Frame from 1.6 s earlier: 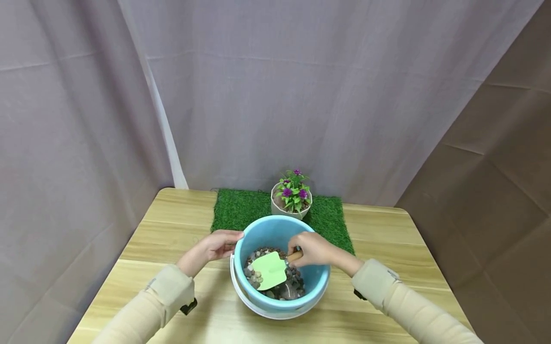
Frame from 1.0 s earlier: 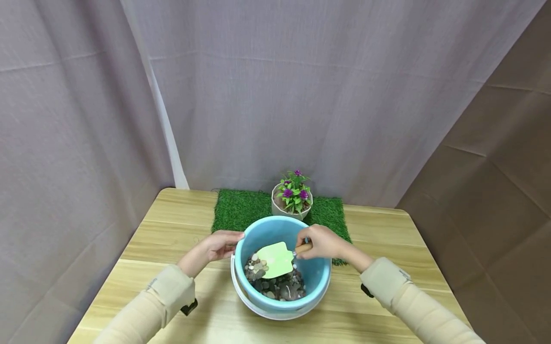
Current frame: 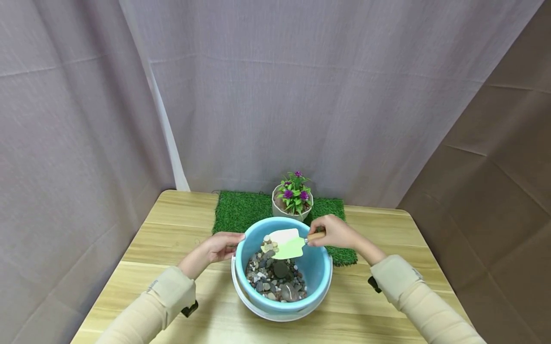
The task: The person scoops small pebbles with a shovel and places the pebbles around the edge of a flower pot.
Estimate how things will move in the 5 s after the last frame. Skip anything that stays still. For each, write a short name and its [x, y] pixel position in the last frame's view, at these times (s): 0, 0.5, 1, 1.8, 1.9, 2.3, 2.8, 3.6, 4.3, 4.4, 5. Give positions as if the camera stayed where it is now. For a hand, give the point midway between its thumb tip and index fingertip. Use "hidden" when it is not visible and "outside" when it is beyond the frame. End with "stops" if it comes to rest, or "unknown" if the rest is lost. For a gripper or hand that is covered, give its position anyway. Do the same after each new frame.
light green shovel with wooden handle: [288, 244] [299, 234] [312, 223] [331, 217] [331, 218] [328, 219] [324, 216] [314, 213] [312, 210] stops
scoop of small pebbles: [269, 247] [279, 235] [292, 222] [313, 212] [313, 213] [311, 214] [308, 211] [299, 212] hidden hidden hidden
right hand: [317, 241] [327, 234] [340, 226] [356, 224] [356, 224] [352, 225] [347, 221] [335, 217] [336, 211] [335, 210] [338, 207]

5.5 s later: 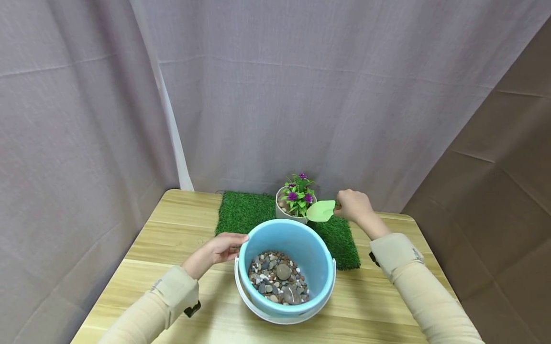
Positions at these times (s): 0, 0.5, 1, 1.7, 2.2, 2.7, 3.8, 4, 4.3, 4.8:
light green shovel with wooden handle: [323, 210] [327, 211] [311, 218] [295, 252] [292, 268] [291, 272] [288, 274] [283, 277] [281, 276] [275, 272]
right hand: [351, 208] [356, 209] [344, 216] [327, 242] [319, 258] [317, 262] [315, 266] [312, 270] [308, 270] [302, 266]

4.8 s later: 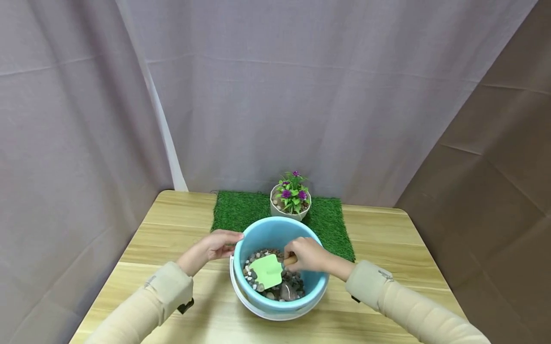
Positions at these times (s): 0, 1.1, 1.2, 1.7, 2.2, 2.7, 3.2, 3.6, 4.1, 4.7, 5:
light green shovel with wooden handle: [270, 269] [278, 250] [279, 248] [287, 242] [297, 231] [307, 220] [319, 213] [324, 214] [326, 217] [322, 217] [320, 214]
scoop of small pebbles: [253, 278] [260, 256] [261, 254] [269, 246] [279, 232] [289, 220] [301, 211] [307, 212] [309, 215] [306, 215] [304, 212]
right hand: [297, 263] [307, 247] [308, 246] [315, 240] [325, 232] [334, 222] [345, 217] [350, 219] [351, 222] [345, 222] [343, 219]

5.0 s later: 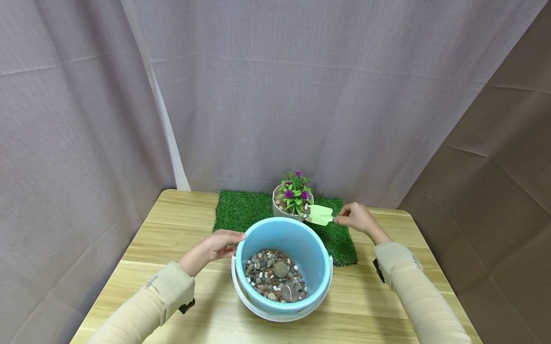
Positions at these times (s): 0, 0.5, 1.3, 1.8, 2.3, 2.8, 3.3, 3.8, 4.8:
light green shovel with wooden handle: [323, 215] [319, 212] [313, 211] [313, 212] [316, 212] [322, 213] [326, 211] [318, 218] [287, 250]
right hand: [345, 220] [342, 217] [336, 214] [337, 214] [342, 213] [350, 214] [356, 211] [349, 218] [319, 243]

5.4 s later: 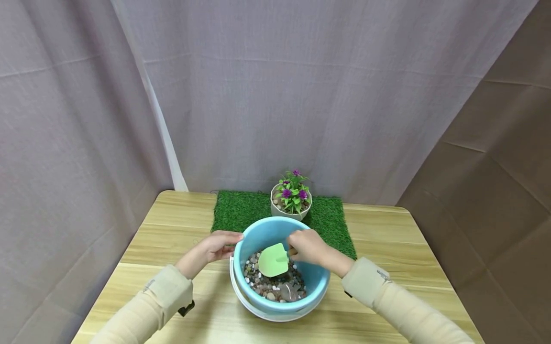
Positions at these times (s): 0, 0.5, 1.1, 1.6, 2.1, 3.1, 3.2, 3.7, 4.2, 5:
light green shovel with wooden handle: [275, 259] [270, 260] [268, 267] [269, 269] [269, 265] [282, 243] [286, 240] [310, 218] [332, 205] [330, 198]
scoop of small pebbles: hidden hidden [253, 276] [250, 278] [250, 273] [261, 247] [264, 243] [290, 217] [311, 200] [314, 193]
right hand: [304, 251] [297, 252] [295, 258] [294, 260] [298, 254] [310, 238] [313, 236] [338, 217] [358, 208] [353, 205]

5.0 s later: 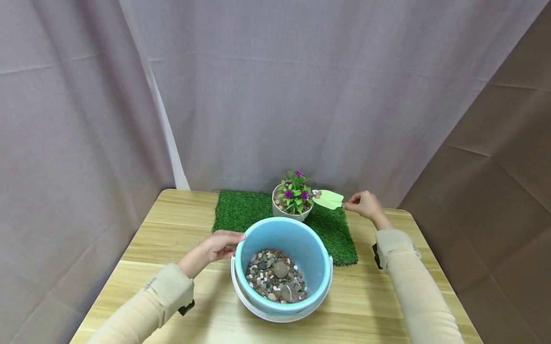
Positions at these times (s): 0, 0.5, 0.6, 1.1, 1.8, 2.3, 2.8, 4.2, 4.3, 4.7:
light green shovel with wooden handle: [332, 200] [322, 193] [321, 193] [318, 187] [331, 182] [329, 182] [320, 191] [286, 265] [285, 271] [285, 272]
right hand: [355, 206] [347, 199] [346, 197] [340, 193] [355, 189] [356, 191] [347, 196] [317, 258] [315, 261] [312, 263]

